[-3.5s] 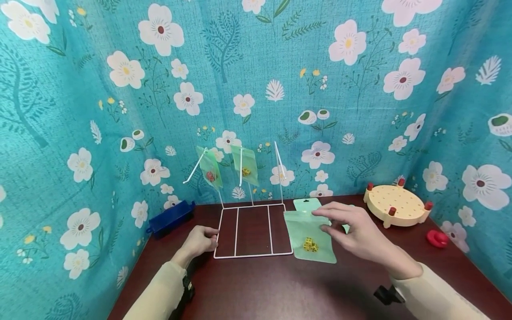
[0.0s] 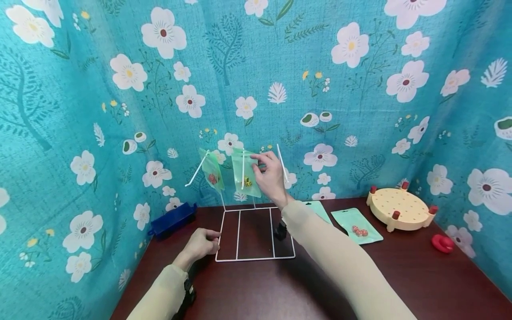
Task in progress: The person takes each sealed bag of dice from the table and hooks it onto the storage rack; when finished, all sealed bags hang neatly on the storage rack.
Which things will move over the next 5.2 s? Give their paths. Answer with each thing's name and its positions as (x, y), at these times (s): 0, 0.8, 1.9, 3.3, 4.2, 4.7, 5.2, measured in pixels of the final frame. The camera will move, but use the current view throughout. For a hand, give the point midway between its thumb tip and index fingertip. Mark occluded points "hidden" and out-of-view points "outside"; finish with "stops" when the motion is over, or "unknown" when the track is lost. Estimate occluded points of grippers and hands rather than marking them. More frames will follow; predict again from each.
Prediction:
green sealed bag of red dice: (357, 226) (357, 226) (357, 229) (361, 230) (351, 227) (342, 222) (336, 213)
right hand: (256, 160) (298, 197) (356, 224) (358, 213) (354, 205) (348, 205) (347, 197)

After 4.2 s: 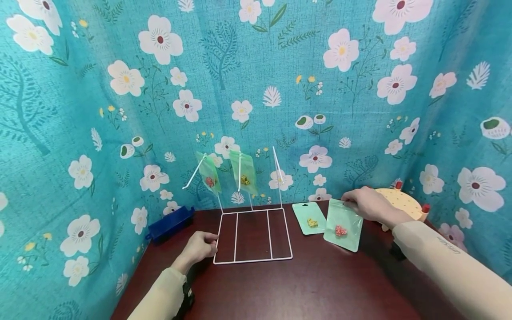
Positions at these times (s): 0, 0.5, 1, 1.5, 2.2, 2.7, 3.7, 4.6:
green sealed bag of red dice: (343, 225) (335, 220) (328, 211) (317, 212) (290, 209) (284, 203) (280, 178) (273, 165)
right hand: (348, 205) (342, 205) (341, 197) (331, 197) (306, 192) (298, 186) (294, 161) (288, 151)

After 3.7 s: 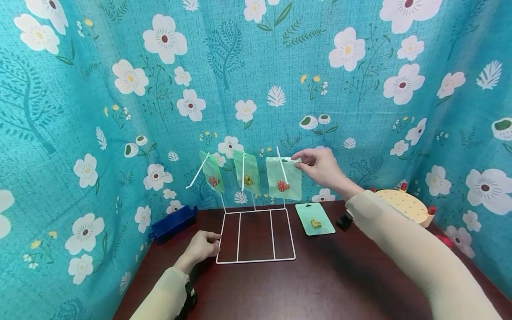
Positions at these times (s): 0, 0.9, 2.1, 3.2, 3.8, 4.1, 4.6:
green sealed bag of red dice: (284, 179) (278, 165) stops
green sealed bag of yellow dice: (315, 219) (315, 219) (315, 219) (311, 220) (312, 218) (312, 218) (304, 221)
right hand: (298, 162) (292, 152) (316, 206) (321, 213) (327, 208) (329, 205) (335, 201)

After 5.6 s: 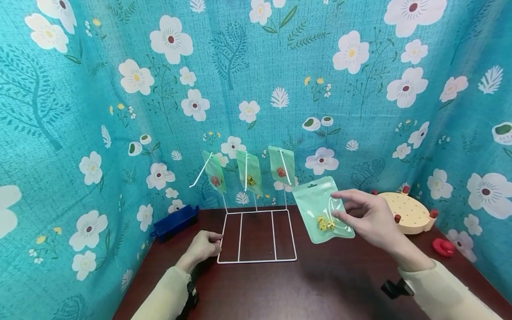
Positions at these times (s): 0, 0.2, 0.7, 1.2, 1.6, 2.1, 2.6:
green sealed bag of yellow dice: (323, 210) (316, 214) (303, 211) (296, 207) (292, 199) (288, 188) (284, 179)
right hand: (337, 206) (332, 210) (319, 208) (312, 203) (308, 195) (302, 185) (297, 174)

